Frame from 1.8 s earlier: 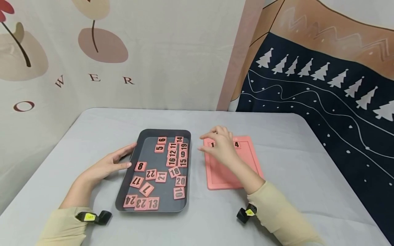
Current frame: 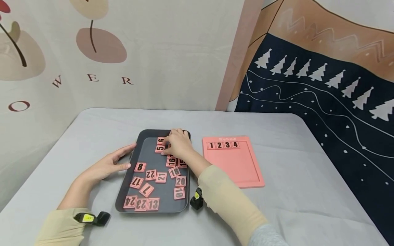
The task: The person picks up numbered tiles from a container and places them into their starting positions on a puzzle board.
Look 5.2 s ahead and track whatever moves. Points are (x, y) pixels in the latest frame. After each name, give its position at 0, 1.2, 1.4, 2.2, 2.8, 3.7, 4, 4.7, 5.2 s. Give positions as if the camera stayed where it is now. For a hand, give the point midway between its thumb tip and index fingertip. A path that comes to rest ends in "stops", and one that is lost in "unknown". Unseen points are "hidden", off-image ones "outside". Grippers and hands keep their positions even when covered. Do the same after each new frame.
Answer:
pink number 5 tile: (160, 148) (178, 143) (189, 143) (236, 141) (245, 143) stops
right hand: (155, 150) (174, 147) (185, 146) (233, 143) (241, 146) (241, 146) (240, 143) (239, 144) (209, 134)

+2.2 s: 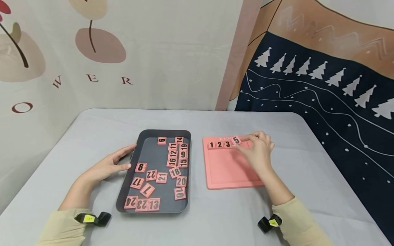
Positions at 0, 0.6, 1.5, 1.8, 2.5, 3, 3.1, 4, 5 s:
pink number 5 tile: (236, 140) (245, 142) stops
right hand: (233, 143) (242, 145) (241, 146) (240, 143) (239, 143) (209, 133) (199, 133) (159, 140) (159, 143)

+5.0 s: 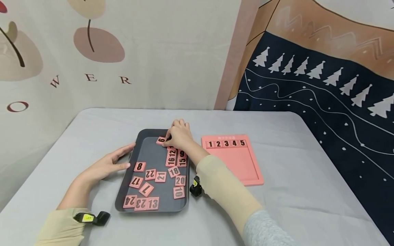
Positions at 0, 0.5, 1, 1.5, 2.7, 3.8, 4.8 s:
pink number 6 tile: (161, 141) (167, 134) (190, 137) (211, 145) (211, 151) stops
right hand: (158, 143) (164, 137) (186, 142) (207, 151) (208, 156) (155, 175) (142, 188)

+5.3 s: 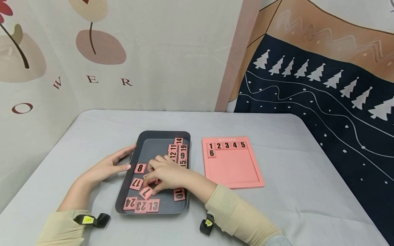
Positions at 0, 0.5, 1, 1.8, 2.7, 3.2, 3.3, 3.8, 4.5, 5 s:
pink number 7 tile: (146, 193) (151, 181) (180, 159) (215, 151) (222, 154) stops
right hand: (142, 192) (148, 184) (177, 164) (212, 155) (217, 158) (218, 158) (218, 157) (213, 154) (158, 164) (136, 169)

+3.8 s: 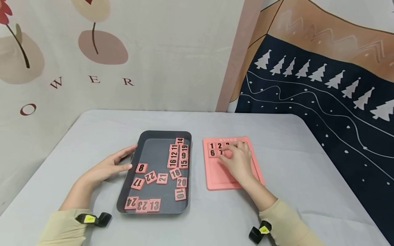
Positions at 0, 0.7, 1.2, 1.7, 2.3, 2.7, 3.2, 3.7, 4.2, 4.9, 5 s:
pink number 8 tile: (142, 168) (142, 168) (142, 168) (141, 168) (144, 165) (155, 162) (182, 163) (207, 160) (228, 153) stops
right hand: (214, 154) (159, 163) (137, 168) (137, 169) (140, 167) (152, 165) (178, 165) (205, 160) (226, 153) stops

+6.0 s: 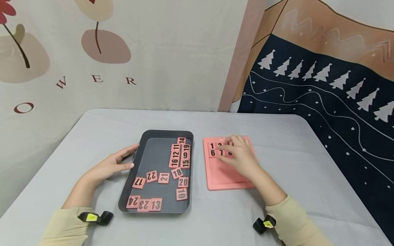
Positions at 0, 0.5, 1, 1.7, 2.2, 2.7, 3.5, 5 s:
pink number 9 tile: (186, 155) (186, 155) (186, 155) (185, 155) (185, 157) (187, 150) (230, 149) (238, 152)
right hand: (212, 153) (187, 154) (178, 155) (180, 158) (180, 161) (181, 153) (224, 151) (233, 153)

